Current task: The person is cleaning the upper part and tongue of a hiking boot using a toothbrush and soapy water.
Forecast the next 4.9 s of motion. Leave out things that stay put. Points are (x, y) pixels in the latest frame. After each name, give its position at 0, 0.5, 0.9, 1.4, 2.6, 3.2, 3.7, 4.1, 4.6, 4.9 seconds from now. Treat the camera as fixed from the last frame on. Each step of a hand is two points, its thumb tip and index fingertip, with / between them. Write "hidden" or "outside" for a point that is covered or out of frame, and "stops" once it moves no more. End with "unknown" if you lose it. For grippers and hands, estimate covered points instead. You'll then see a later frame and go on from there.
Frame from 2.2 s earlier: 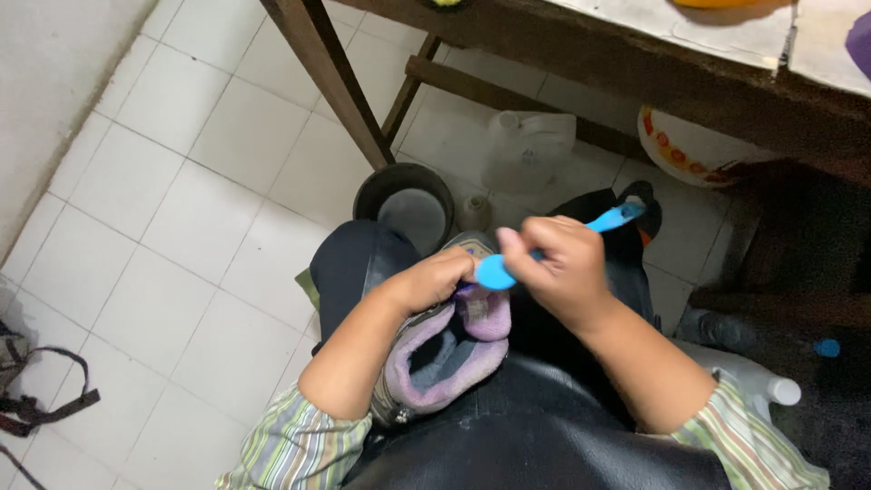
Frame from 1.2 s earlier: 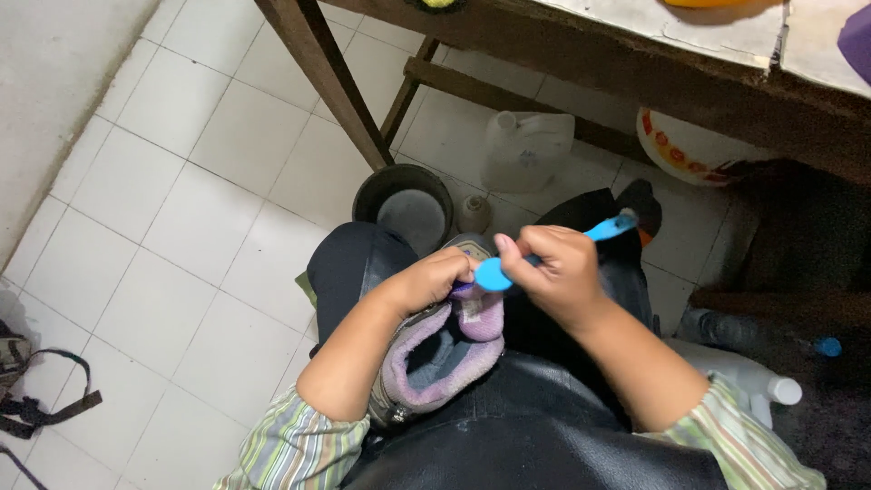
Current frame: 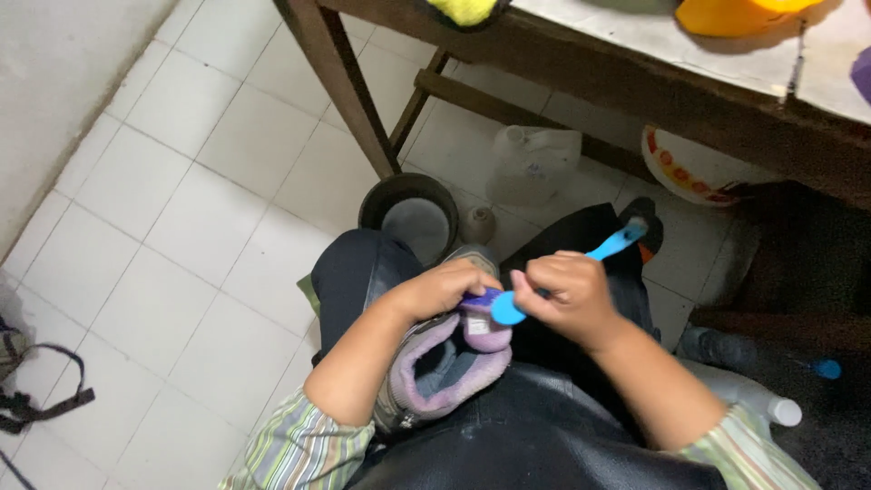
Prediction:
blue long-handled brush: (572, 271) (583, 274) (573, 282) (578, 271) (609, 240) (572, 255) (566, 252) (565, 255) (593, 233) (580, 245)
left hand: (487, 295)/(489, 302) (473, 280)/(497, 294) (477, 282)/(495, 292) (478, 284)/(496, 297) (474, 279)/(500, 291) (472, 274)/(499, 284) (468, 271)/(488, 285) (471, 272)/(490, 285) (472, 272)/(483, 292) (468, 272)/(490, 287)
right hand: (511, 268)/(544, 298) (518, 284)/(547, 307) (509, 278)/(538, 306) (511, 279)/(548, 306) (533, 239)/(554, 269) (511, 254)/(537, 284) (505, 250)/(528, 280) (505, 251)/(530, 281) (520, 237)/(542, 266) (520, 245)/(542, 274)

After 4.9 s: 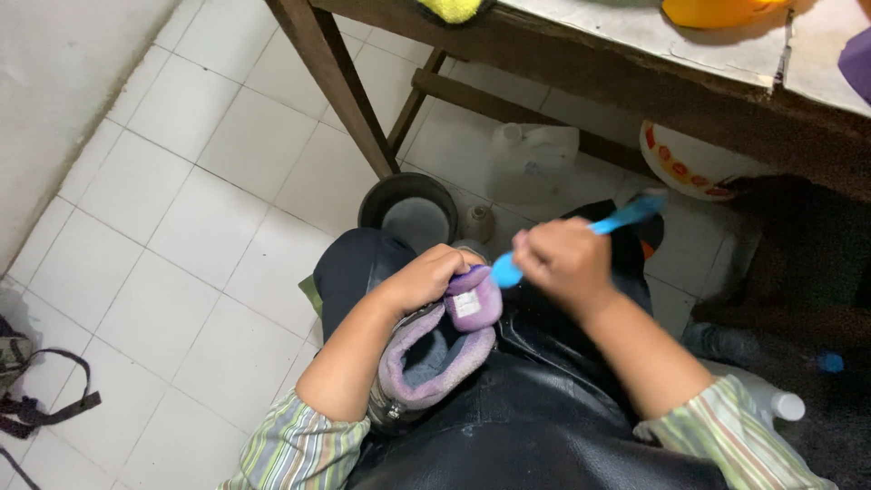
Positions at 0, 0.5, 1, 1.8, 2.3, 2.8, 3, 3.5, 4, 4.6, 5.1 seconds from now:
blue long-handled brush: (581, 237) (608, 234) (620, 224) (585, 250) (583, 242) (578, 248) (602, 225) (564, 253) (593, 235) (564, 248) (610, 222)
left hand: (469, 264)/(490, 280) (465, 261)/(493, 280) (479, 272)/(486, 284) (480, 259)/(481, 276) (473, 251)/(476, 262) (471, 248)/(472, 260) (468, 245)/(474, 257) (476, 248)/(480, 261) (472, 246)/(480, 258) (476, 251)/(483, 261) (477, 254)/(484, 263)
right hand: (520, 237)/(543, 266) (555, 218)/(575, 250) (539, 226)/(558, 255) (528, 236)/(551, 265) (520, 238)/(541, 265) (523, 241)/(543, 270) (526, 227)/(545, 255) (510, 250)/(530, 276) (522, 242)/(540, 265) (495, 262)/(520, 286) (533, 228)/(555, 256)

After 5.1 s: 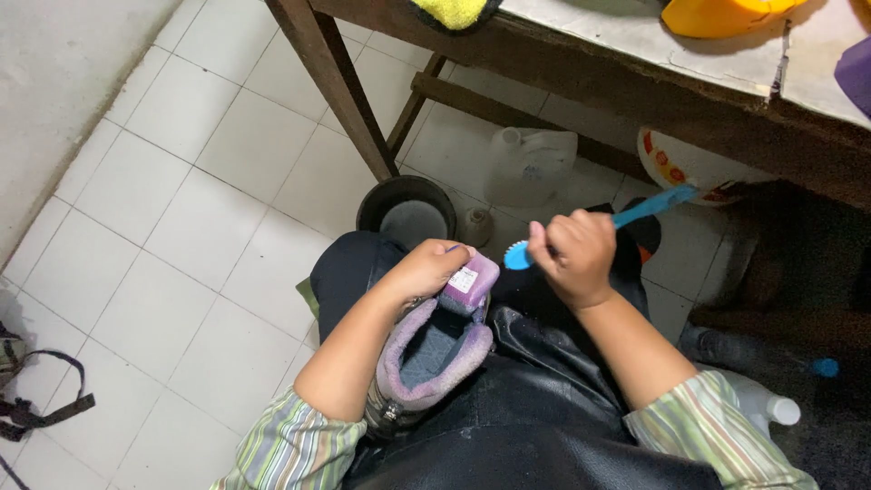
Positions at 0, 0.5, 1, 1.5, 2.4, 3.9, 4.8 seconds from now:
gray and purple hiking boot: (434, 339) (439, 340) (439, 344) (443, 347) (435, 340) (455, 302) (546, 275)
blue long-handled brush: (602, 226) (560, 249) (588, 236) (595, 237) (582, 236) (502, 299) (556, 415)
left hand: (472, 259)/(479, 268) (478, 256)/(485, 267) (471, 253)/(478, 264) (476, 255)/(485, 265) (474, 254)/(483, 265) (485, 314)/(458, 333) (379, 270)/(519, 265)
right hand: (526, 233)/(549, 260) (495, 261)/(523, 284) (514, 248)/(534, 271) (527, 232)/(548, 257) (514, 235)/(535, 255) (488, 307)/(502, 302) (486, 424)/(507, 410)

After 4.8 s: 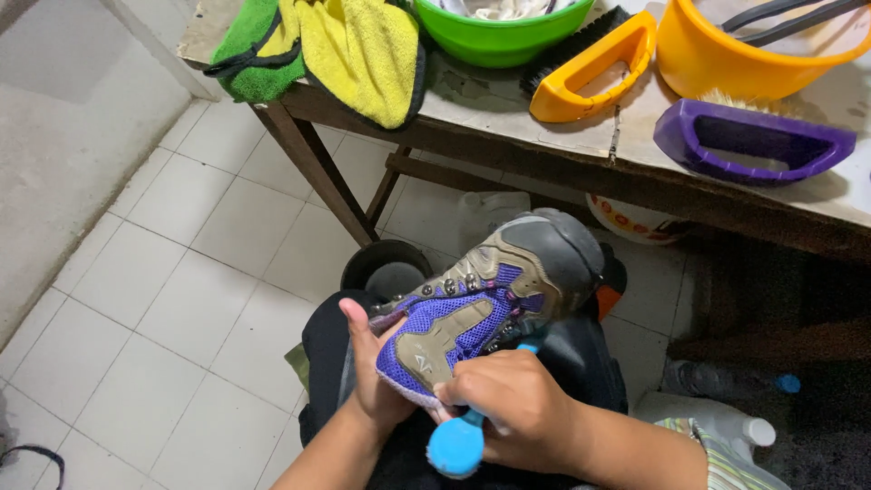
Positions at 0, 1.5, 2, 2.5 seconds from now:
gray and purple hiking boot: (483, 299) hidden hidden (389, 251)
blue long-handled brush: (486, 403) (552, 333) (540, 342) (586, 256)
right hand: (429, 415)/(447, 403) (527, 372)/(525, 297) (508, 383)/(512, 299) (465, 279)/(459, 203)

